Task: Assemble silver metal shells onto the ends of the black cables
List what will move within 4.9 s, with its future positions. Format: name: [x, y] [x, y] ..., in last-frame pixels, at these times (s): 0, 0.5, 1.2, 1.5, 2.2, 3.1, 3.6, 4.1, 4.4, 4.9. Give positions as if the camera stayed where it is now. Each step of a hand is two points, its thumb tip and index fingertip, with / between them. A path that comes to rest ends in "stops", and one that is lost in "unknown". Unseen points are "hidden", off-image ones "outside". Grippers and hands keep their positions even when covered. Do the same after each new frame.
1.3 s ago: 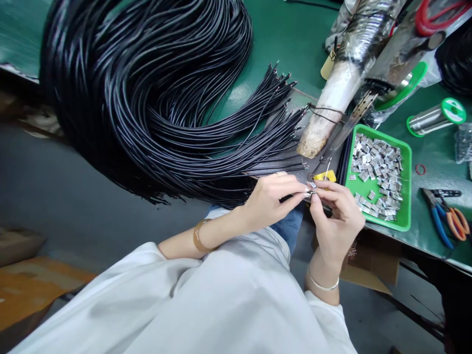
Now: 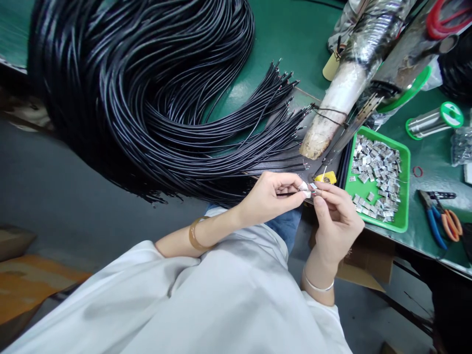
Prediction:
black cable with connector: [288, 193] [288, 191] [290, 184] [291, 179] [290, 180] [293, 177] [293, 178] [291, 181] [295, 193] [285, 190]
silver metal shell: [313, 187] [322, 184] [313, 184] [316, 179] [315, 183] [318, 180] [317, 180] [316, 186] [316, 195] [314, 195]
left hand: [310, 197]/[306, 199] [313, 199]/[307, 197] [315, 190]/[308, 191] [311, 184]/[310, 185] [308, 188]/[307, 189] [310, 184]/[309, 185] [310, 185]/[307, 187] [305, 189]/[304, 191] [304, 198]/[311, 200] [308, 199]/[306, 203]
right hand: [316, 196]/[316, 192] [329, 200]/[327, 193] [309, 198]/[313, 200] [311, 192]/[315, 192] [311, 195]/[315, 197] [314, 190]/[317, 191] [314, 187]/[318, 190] [320, 192]/[324, 196] [324, 189]/[327, 192] [319, 197]/[322, 197]

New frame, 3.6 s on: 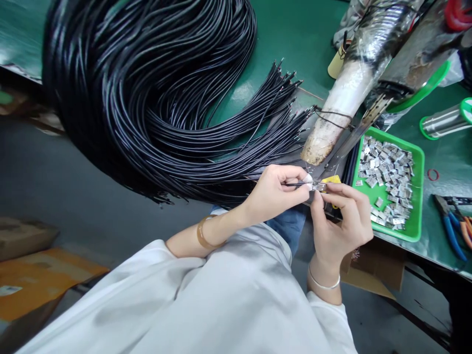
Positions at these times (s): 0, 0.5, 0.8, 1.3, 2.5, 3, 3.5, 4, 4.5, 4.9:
black cable with connector: [294, 184] [292, 187] [296, 199] [286, 196] [289, 186] [289, 187] [289, 195] [300, 223] hidden hidden
silver metal shell: [319, 186] [318, 192] [318, 201] [316, 202] [316, 187] [316, 185] [316, 197] [315, 227] hidden hidden
thin silver solder wire: hidden hidden [337, 177] [333, 179] hidden [340, 172] [382, 205] [378, 156] [366, 167] [354, 179]
left hand: [312, 191]/[308, 193] [306, 195]/[305, 197] [305, 204]/[313, 207] [309, 206]/[308, 210] [313, 192]/[305, 192] [312, 190]/[308, 191] [304, 200]/[304, 204] [300, 197]/[294, 203] [300, 200]/[302, 201] [307, 219]/[304, 224]
right hand: [317, 192]/[320, 196] [323, 198]/[327, 203] [327, 195]/[330, 198] [322, 203]/[324, 204] [311, 201]/[316, 205] [312, 201]/[315, 204] [408, 245]/[426, 244] [369, 193]/[374, 197] [363, 181]/[364, 184] [366, 205]/[378, 218]

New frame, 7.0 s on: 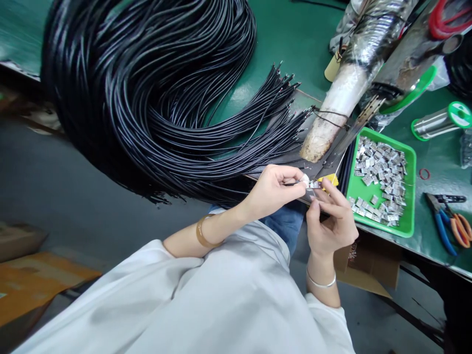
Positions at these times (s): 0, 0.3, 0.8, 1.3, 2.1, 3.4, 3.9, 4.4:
black cable with connector: [291, 183] [292, 180] [292, 182] [292, 185] [287, 199] [291, 183] [290, 184] [280, 220]
silver metal shell: [315, 185] [317, 180] [316, 184] [316, 187] [316, 205] [316, 182] [313, 185] [290, 222]
left hand: [310, 186]/[307, 193] [309, 182]/[307, 189] [308, 186]/[307, 191] [307, 190]/[307, 194] [316, 208]/[308, 213] [315, 189]/[307, 190] [311, 188]/[303, 193] [296, 204]/[296, 207]
right hand: [310, 200]/[315, 203] [313, 194]/[317, 196] [314, 193]/[317, 194] [315, 195]/[318, 198] [326, 205]/[329, 208] [313, 191]/[316, 190] [311, 197]/[316, 199] [413, 221]/[428, 214]

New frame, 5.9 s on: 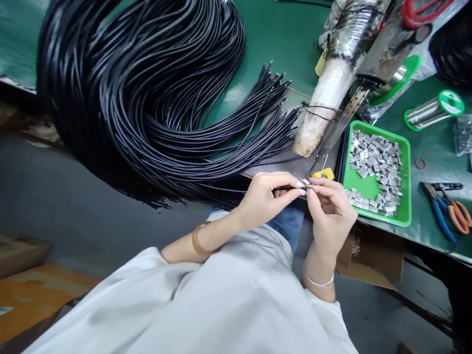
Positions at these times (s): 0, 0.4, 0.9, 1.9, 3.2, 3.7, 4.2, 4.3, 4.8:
black cable with connector: [283, 191] [294, 200] [283, 187] [286, 176] [287, 179] [288, 177] [288, 178] stops
silver metal shell: [307, 183] [310, 183] [319, 184] [312, 176] [313, 181] [313, 177] [313, 178] [312, 178] [311, 182]
left hand: [305, 192]/[303, 194] [303, 194]/[305, 199] [308, 194]/[302, 195] [305, 181]/[309, 184] [301, 184]/[301, 188] [303, 181]/[303, 182] [303, 183]/[303, 186] [304, 184]/[304, 185] [301, 184]/[299, 189]
right hand: [309, 190]/[309, 188] [311, 194]/[311, 196] [326, 203]/[324, 196] [308, 186]/[310, 183] [361, 211]/[387, 204] [313, 187]/[315, 189] [311, 185]/[315, 191] [311, 184]/[314, 189] [313, 188]/[317, 194]

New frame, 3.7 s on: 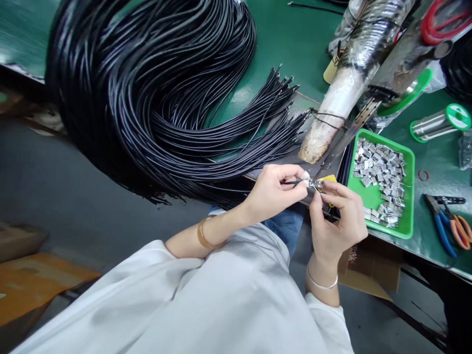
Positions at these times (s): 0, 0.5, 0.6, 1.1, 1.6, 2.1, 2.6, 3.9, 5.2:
black cable with connector: [291, 182] [292, 184] [292, 183] [290, 185] [284, 196] [286, 184] [289, 182] hidden hidden
silver metal shell: [317, 184] [316, 185] [316, 185] [314, 189] [313, 197] [315, 191] [314, 186] hidden hidden
thin silver solder wire: hidden hidden hidden hidden [326, 169] [328, 170] [330, 172] [369, 169] hidden
left hand: [307, 187]/[307, 189] [307, 190]/[306, 192] [307, 190]/[307, 192] [304, 190]/[301, 195] [305, 201]/[304, 206] [315, 197]/[306, 195] [315, 193]/[305, 189] [292, 213]/[291, 210] [296, 188]/[294, 189]
right hand: [316, 194]/[319, 197] [314, 192]/[318, 198] [314, 191]/[317, 196] [316, 195]/[320, 201] [321, 196]/[326, 200] [333, 202]/[340, 203] [315, 195]/[318, 194] [376, 214]/[383, 212] [372, 192]/[374, 194]

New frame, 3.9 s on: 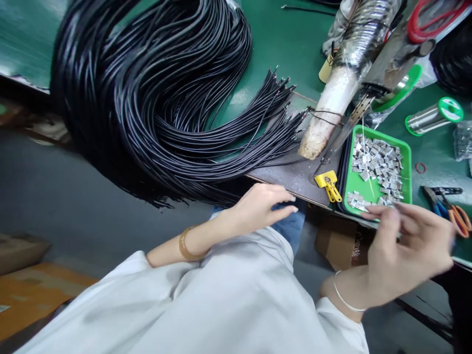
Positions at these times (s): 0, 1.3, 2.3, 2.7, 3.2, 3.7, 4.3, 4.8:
black cable with connector: hidden [278, 184] [293, 198] [290, 188] [290, 182] stops
thin silver solder wire: [367, 162] hidden [327, 171] [329, 169] [331, 166] [333, 163] hidden hidden
left hand: [294, 209]/[293, 206] [298, 184]/[295, 185] [309, 196]/[310, 202] [317, 194]/[308, 198] [311, 187]/[309, 191] [309, 183]/[307, 187] [310, 183]/[308, 186] [306, 186]/[304, 190]
right hand: [375, 205]/[382, 203] [371, 186]/[372, 187] [316, 195]/[316, 196] [325, 197]/[324, 191] [316, 194]/[320, 197] [314, 190]/[317, 188] [314, 187]/[317, 187] [324, 192]/[325, 193]

